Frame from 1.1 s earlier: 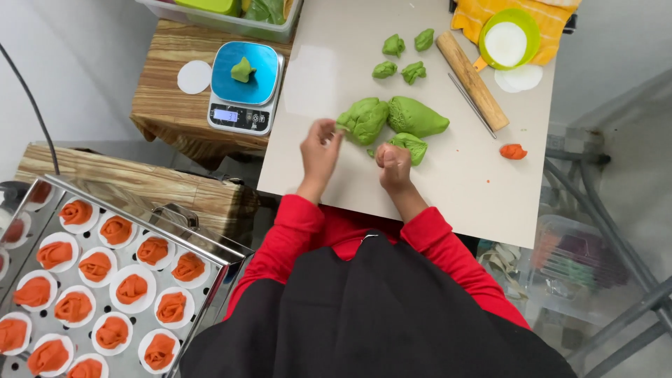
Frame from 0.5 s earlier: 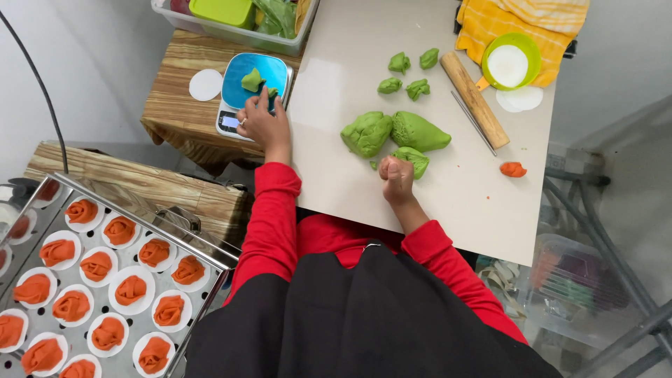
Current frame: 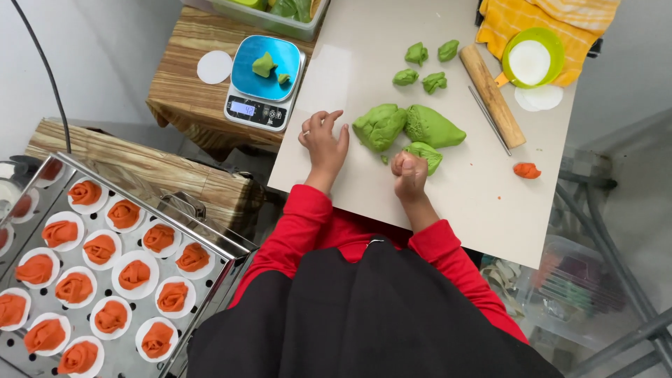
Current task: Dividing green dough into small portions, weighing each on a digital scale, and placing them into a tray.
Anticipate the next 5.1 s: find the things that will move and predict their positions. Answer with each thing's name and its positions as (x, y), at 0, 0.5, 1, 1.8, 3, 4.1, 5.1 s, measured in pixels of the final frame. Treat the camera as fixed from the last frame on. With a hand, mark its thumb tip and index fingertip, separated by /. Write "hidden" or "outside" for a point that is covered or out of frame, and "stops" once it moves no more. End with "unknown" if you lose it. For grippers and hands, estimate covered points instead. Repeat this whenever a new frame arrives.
small green dough scrap: (284, 79) (284, 79) (284, 77) (383, 180) (351, 144) (278, 85) (278, 85)
left hand: (344, 127)/(341, 115) (342, 127)/(340, 119) (302, 90)/(287, 79) (383, 181)/(385, 178) (353, 145)/(347, 143) (334, 133)/(339, 138) (344, 120)/(343, 130)
right hand: (410, 159)/(402, 175) (407, 160)/(400, 176) (406, 158)/(401, 177) (431, 177)/(411, 189) (385, 175)/(393, 185) (364, 191)/(379, 192) (360, 192)/(376, 191)

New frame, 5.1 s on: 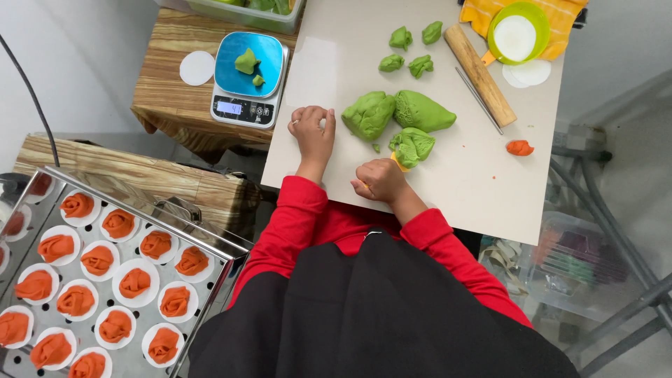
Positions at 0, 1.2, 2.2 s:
left hand: (329, 112)/(329, 122) (263, 77)/(252, 73) (259, 54)/(249, 53)

